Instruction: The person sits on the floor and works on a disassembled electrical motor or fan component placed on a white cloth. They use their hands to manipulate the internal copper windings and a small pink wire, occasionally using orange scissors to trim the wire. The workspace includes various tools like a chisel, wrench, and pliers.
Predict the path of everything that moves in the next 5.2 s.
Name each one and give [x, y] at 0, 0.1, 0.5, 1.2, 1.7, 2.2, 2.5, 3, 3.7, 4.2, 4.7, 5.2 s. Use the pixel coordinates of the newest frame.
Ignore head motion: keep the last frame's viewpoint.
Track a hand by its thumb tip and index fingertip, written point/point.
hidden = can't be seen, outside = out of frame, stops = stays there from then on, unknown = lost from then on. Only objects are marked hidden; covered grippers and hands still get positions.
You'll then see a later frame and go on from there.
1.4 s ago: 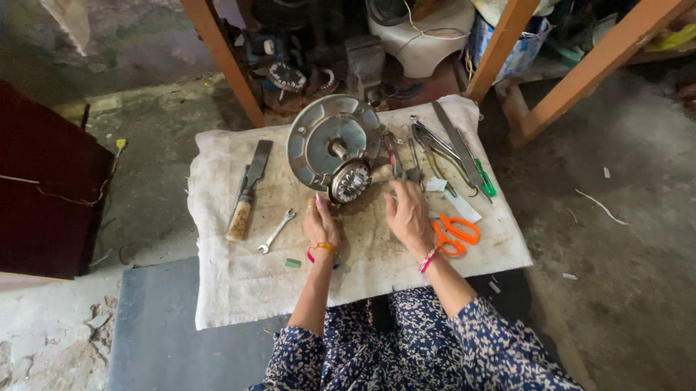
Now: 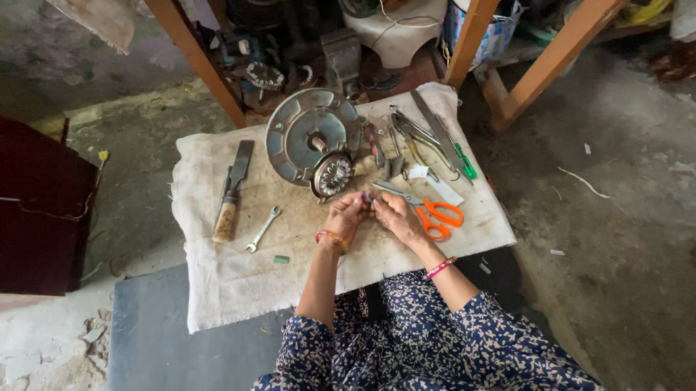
left hand: [360, 198]/[366, 195] [360, 202]/[367, 199] [360, 200]/[361, 199] [364, 202]/[359, 203] [360, 204]/[357, 201] [360, 203]/[354, 205] [361, 201]/[355, 203] [361, 196]/[356, 199] [353, 195]/[347, 190] [365, 197]/[357, 187] [403, 233]/[399, 224] [398, 231]/[398, 226]
right hand: [376, 201]/[372, 207] [376, 202]/[371, 207] [365, 213]/[372, 216] [365, 216]/[371, 218] [363, 216]/[372, 217] [362, 217]/[371, 218] [362, 216]/[370, 218] [366, 213]/[369, 213] [366, 206]/[365, 207] [445, 272]/[457, 281] [437, 305]/[442, 299] [440, 305]/[441, 288]

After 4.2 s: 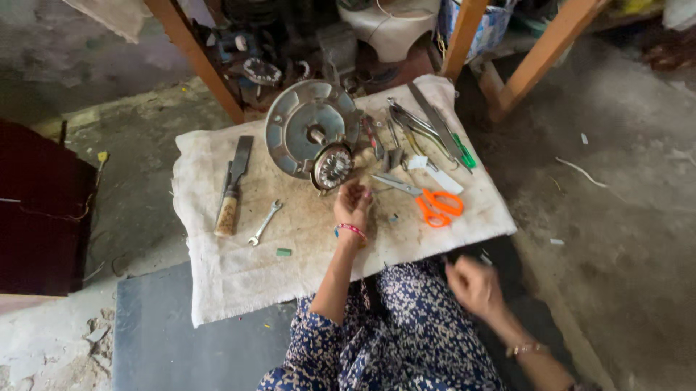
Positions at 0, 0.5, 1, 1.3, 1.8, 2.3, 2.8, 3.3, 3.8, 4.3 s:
thin copper wire: hidden hidden hidden hidden hidden hidden hidden [430, 223] [382, 198] [377, 212]
left hand: [368, 192]/[360, 182] [406, 227]/[402, 218] [401, 224]/[401, 220] [383, 207]/[382, 204] [375, 195]/[374, 191] [375, 194]/[373, 189] [379, 194]/[377, 190] [373, 200]/[372, 195] [377, 206]/[379, 206] [372, 213]/[374, 214]
right hand: [448, 264]/[460, 274] [440, 300]/[445, 294] [443, 300]/[444, 283] [445, 298]/[444, 276] [457, 242]/[459, 223] [475, 271]/[482, 254] [470, 273]/[472, 268] [434, 226]/[435, 219] [388, 194]/[386, 184] [379, 211]/[378, 205]

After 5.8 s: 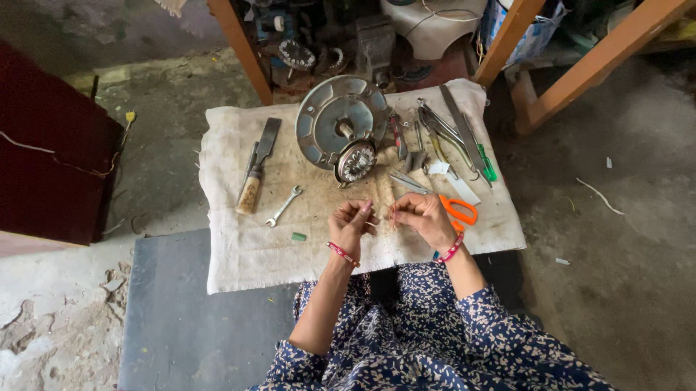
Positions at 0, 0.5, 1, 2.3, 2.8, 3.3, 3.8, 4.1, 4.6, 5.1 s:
left hand: [368, 205]/[369, 206] [383, 230]/[384, 216] [380, 216]/[386, 218] [376, 218]/[379, 215] [377, 225]/[382, 211] [368, 208]/[373, 214] [370, 211]/[376, 208] [376, 214]/[384, 216] [364, 211]/[370, 211] [366, 211]/[371, 212]

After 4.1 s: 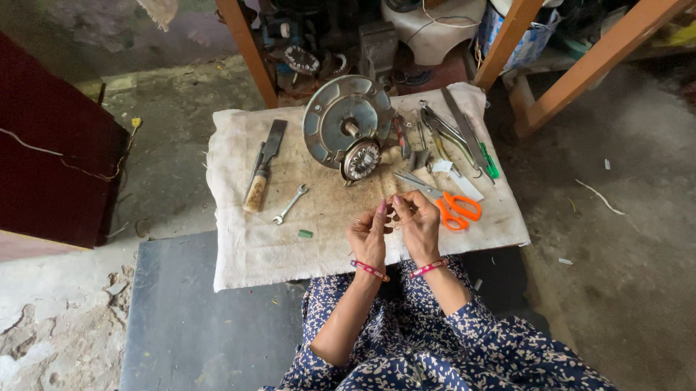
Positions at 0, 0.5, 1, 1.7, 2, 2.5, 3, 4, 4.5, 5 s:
long silver wrench: [449, 129] [449, 129] [449, 129] [449, 129] [449, 129] [449, 129] [436, 117] [378, 149] [347, 170] [299, 184]
thin copper wire: [389, 206] [385, 206] [388, 211] [389, 217] [393, 218] [350, 202] [358, 198] stops
left hand: [382, 207]/[389, 209] [370, 204]/[376, 204] [372, 203]/[377, 205] [386, 218]/[384, 218] [388, 220]/[386, 221] [352, 197]/[349, 200] [362, 197]/[358, 203] [362, 198]/[359, 203] [363, 200]/[359, 202] [360, 202]/[353, 201]
right hand: [396, 199]/[393, 201] [394, 206]/[402, 204] [393, 210]/[402, 214] [390, 224]/[394, 220] [391, 228]/[398, 222] [428, 170]/[429, 168] [436, 125]/[441, 118] [381, 161]/[383, 164] [357, 184]/[358, 184] [296, 194]/[301, 196]

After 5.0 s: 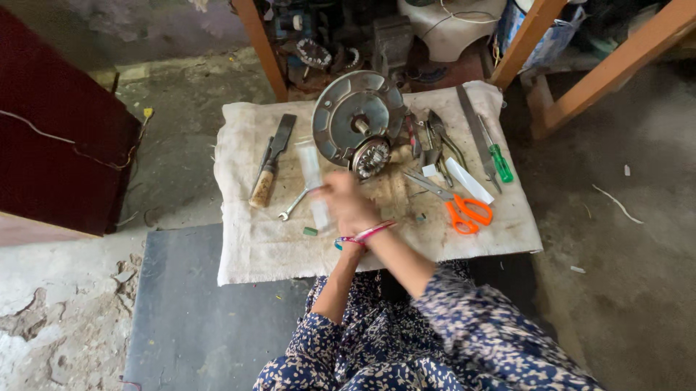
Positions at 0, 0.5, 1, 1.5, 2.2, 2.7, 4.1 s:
thin copper wire: [369, 201] [366, 201] [402, 205] [409, 217] [410, 210] stops
left hand: [373, 202]/[366, 201] [372, 201]/[367, 200] [396, 198]/[396, 198] [397, 202]/[397, 199] [401, 203]/[398, 204] [404, 207]/[409, 206] [406, 211]/[410, 211]
right hand: [308, 191]/[313, 193] [296, 235]/[291, 229] [418, 211]/[424, 202] [420, 223]/[424, 221] [422, 219]/[428, 220] [425, 198]/[424, 200] [421, 209]/[425, 206]

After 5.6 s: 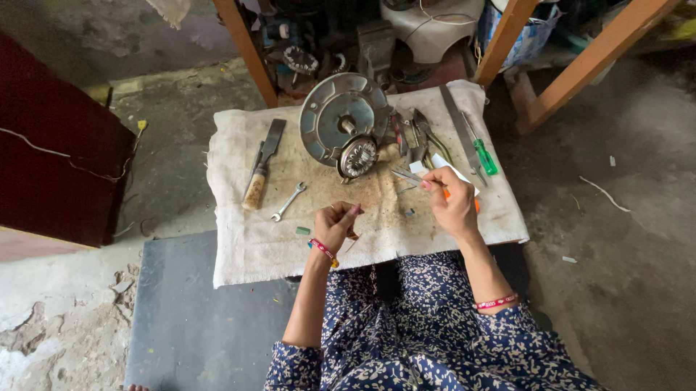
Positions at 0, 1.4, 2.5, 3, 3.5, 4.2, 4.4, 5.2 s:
thin copper wire: [363, 210] [393, 198] [383, 205] [384, 205] [398, 193] [390, 195] [391, 200] [393, 208]
left hand: [357, 207]/[361, 213] [374, 205]/[391, 202] [376, 205]/[380, 207] [372, 206]/[381, 214] [392, 198]/[391, 190] [381, 192]/[387, 189] [386, 195]/[391, 194] [389, 201]/[391, 204]
right hand: [429, 179]/[428, 177] [418, 183]/[414, 179] [390, 203]/[391, 199] [406, 191]/[412, 201] [401, 194]/[405, 196] [401, 195]/[394, 209] [397, 205]/[400, 215] [395, 224]/[401, 223]

